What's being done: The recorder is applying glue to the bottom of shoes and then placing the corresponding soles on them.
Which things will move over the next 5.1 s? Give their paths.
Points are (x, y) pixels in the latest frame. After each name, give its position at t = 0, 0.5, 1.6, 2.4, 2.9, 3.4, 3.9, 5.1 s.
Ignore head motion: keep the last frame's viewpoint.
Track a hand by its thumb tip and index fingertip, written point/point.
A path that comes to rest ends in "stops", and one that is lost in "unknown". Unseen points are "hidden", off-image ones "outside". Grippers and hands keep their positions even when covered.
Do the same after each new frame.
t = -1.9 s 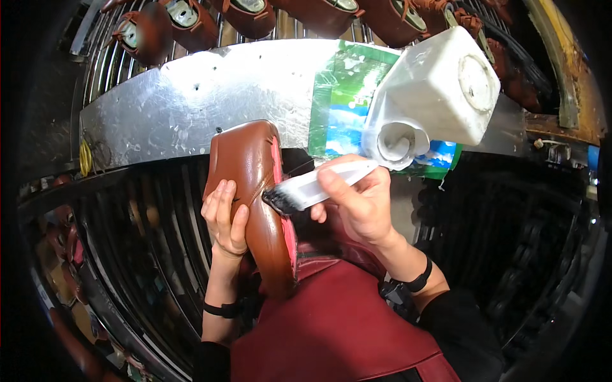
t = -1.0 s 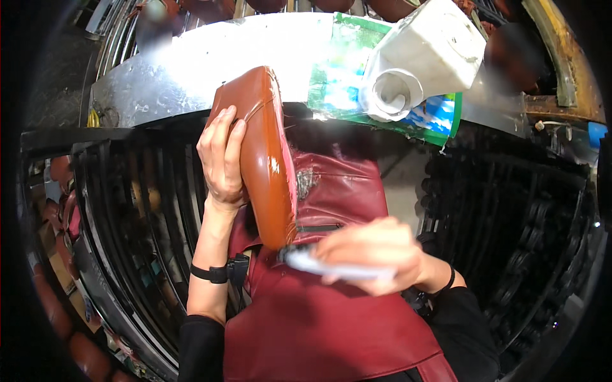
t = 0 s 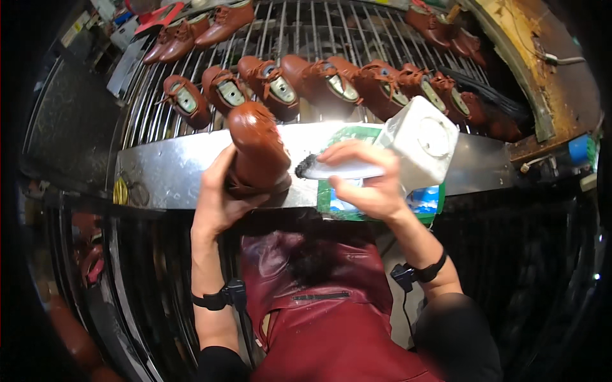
white-handled glue brush: (339, 169) (391, 198) (352, 281) (355, 168) (340, 199) (373, 211) (402, 222) (387, 200)
brown leather shoe: (258, 148) (271, 214) (277, 236) (269, 216) (145, 119) (178, 105) stops
brown leather shoe: hidden hidden hidden hidden hidden hidden (73, 322) (52, 265)
left hand: (262, 197)/(246, 144) (248, 247)/(238, 214) (248, 232)/(256, 213) (287, 232)/(261, 201) (131, 104)/(127, 104) (165, 116)/(150, 108) unknown
right hand: (334, 180)/(332, 162) (390, 191)/(388, 193) (348, 285)/(345, 281) (355, 169)/(349, 160) (361, 188)/(348, 196) (381, 207)/(372, 209) (416, 216)/(405, 221) (382, 198)/(387, 194)

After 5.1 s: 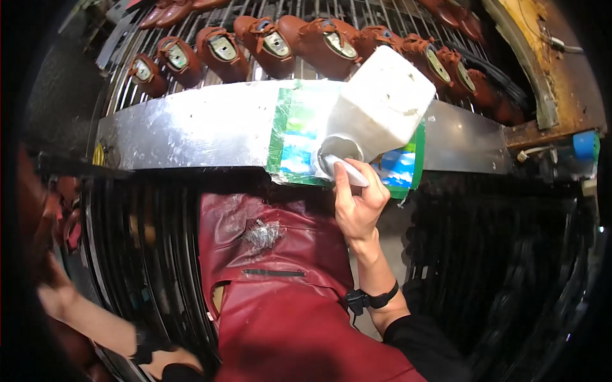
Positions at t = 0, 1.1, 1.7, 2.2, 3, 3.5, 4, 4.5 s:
white-handled glue brush: (344, 169) (258, 133) (254, 301) (265, 275) (310, 121) (362, 177) (328, 160) (281, 246)
brown leather shoe: (33, 229) (208, 200) (215, 214) (220, 203) (200, 100) (210, 188) (241, 200) (229, 203)
right hand: (338, 166)/(345, 163) (255, 126)/(256, 135) (254, 304)/(243, 293) (262, 292)/(257, 271) (311, 135)/(309, 126) (363, 173)/(367, 170) (359, 150)/(344, 151) (284, 252)/(284, 239)

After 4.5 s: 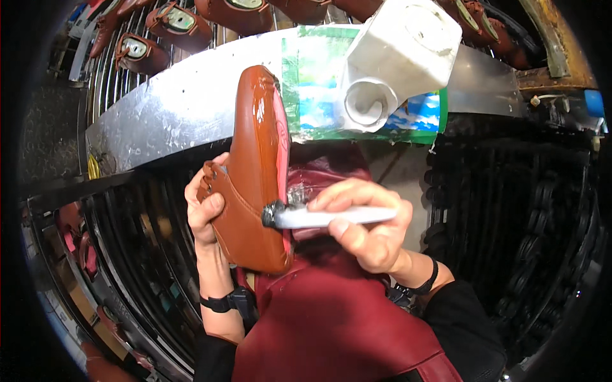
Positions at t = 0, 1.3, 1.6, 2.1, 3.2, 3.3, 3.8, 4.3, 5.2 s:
white-handled glue brush: (327, 217) (286, 93) (275, 146) (350, 117) (370, 107) (369, 108) (312, 145) (266, 87) (319, 250)
brown leather shoe: (253, 177) (228, 160) (144, 122) (107, 80) (119, 66) stops
brown leather shoe: hidden hidden hidden hidden (112, 376) (113, 341) (235, 181) (234, 183) (243, 182)
left hand: (217, 197)/(230, 154) (194, 168)/(208, 143) (120, 130)/(128, 115) (105, 66)/(92, 77) (72, 318)/(62, 299) (91, 304)/(78, 285) (229, 184)/(219, 178) (225, 185)/(219, 179) (227, 164)/(210, 138)
right hand: (333, 224)/(329, 208) (304, 57)/(297, 79) (305, 121)/(290, 139) (373, 104)/(365, 112) (386, 113)/(391, 109) (375, 110)/(382, 105) (332, 126)/(320, 131) (261, 80)/(263, 87) (311, 255)/(305, 240)

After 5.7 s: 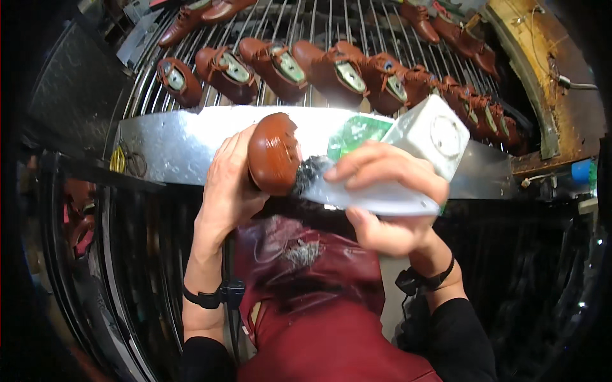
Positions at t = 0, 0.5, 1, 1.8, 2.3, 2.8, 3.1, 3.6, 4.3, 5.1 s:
white-handled glue brush: (365, 193) (409, 199) (375, 191) (348, 276) (383, 248) (337, 143) (341, 182) (380, 187) (397, 184) hidden
brown leather shoe: (274, 155) (262, 171) (293, 237) (279, 225) (270, 208) (264, 194) (177, 121) (165, 93) (143, 74) (143, 74)
left hand: (268, 183)/(265, 134) (238, 211)/(226, 171) (262, 257)/(263, 221) (249, 214)/(258, 198) (254, 204)/(267, 183) (258, 202)/(259, 179) (146, 108)/(149, 103) (165, 72)/(153, 73) (299, 110)/(288, 108) (433, 340)/(429, 333)
right hand: (353, 209)/(351, 183) (408, 192)/(406, 191) (394, 180)/(386, 188) (341, 279)/(344, 275) (381, 262)/(358, 241) (356, 135)/(345, 139) (361, 169)/(345, 178) (396, 176)/(387, 182) (400, 201)/(416, 180) (359, 357)/(351, 357)

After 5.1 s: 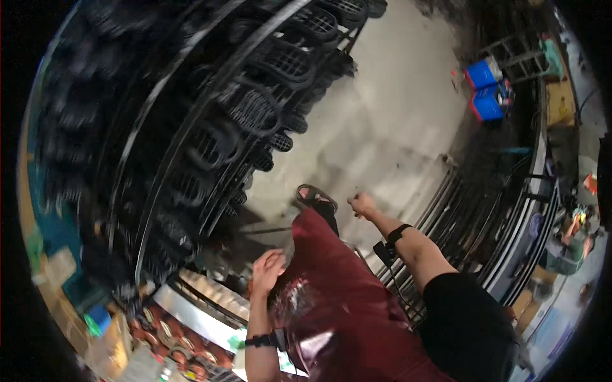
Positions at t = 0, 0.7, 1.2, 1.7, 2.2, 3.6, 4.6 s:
stack of black rubber soles: hidden (271, 141) (303, 201) (227, 342) (218, 341) stops
stack of black rubber soles: hidden (282, 121) (332, 201) (233, 297) (197, 329) (203, 318) (204, 323)
left hand: (283, 257)/(282, 252) (274, 142)/(276, 143) (301, 214)/(306, 214) (248, 349)/(242, 350) (237, 345)/(234, 352) (236, 350)/(238, 352) (237, 342)/(238, 352)
right hand: (350, 202)/(355, 207) (282, 151)/(279, 138) (342, 211)/(349, 202) (245, 293)/(221, 279) (198, 336)/(176, 312) (214, 329)/(203, 311) (219, 336)/(200, 310)

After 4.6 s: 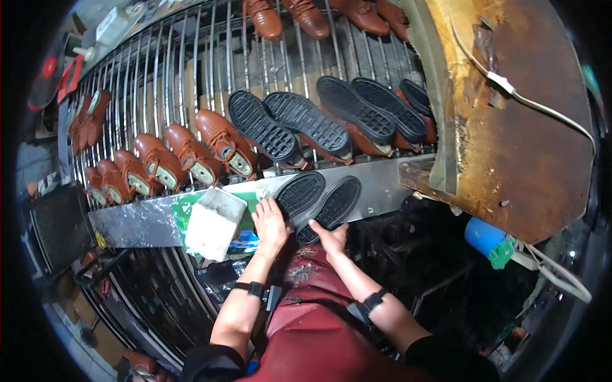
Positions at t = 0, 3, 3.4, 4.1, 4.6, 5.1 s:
black rubber sole: hidden (330, 335) (335, 320) (207, 224) (178, 141) (155, 148)
black rubber sole: hidden (312, 339) (350, 326) (259, 195) (212, 117) (197, 123)
left hand: (287, 224)/(271, 199) (330, 334)/(330, 331) (320, 329)/(333, 309) (219, 249)/(211, 233) (186, 153)/(182, 157) (149, 151)/(152, 157)
right hand: (312, 223)/(343, 220) (306, 341)/(306, 339) (339, 346)/(345, 339) (288, 222)/(282, 204) (218, 134)/(241, 118) (208, 139)/(214, 145)

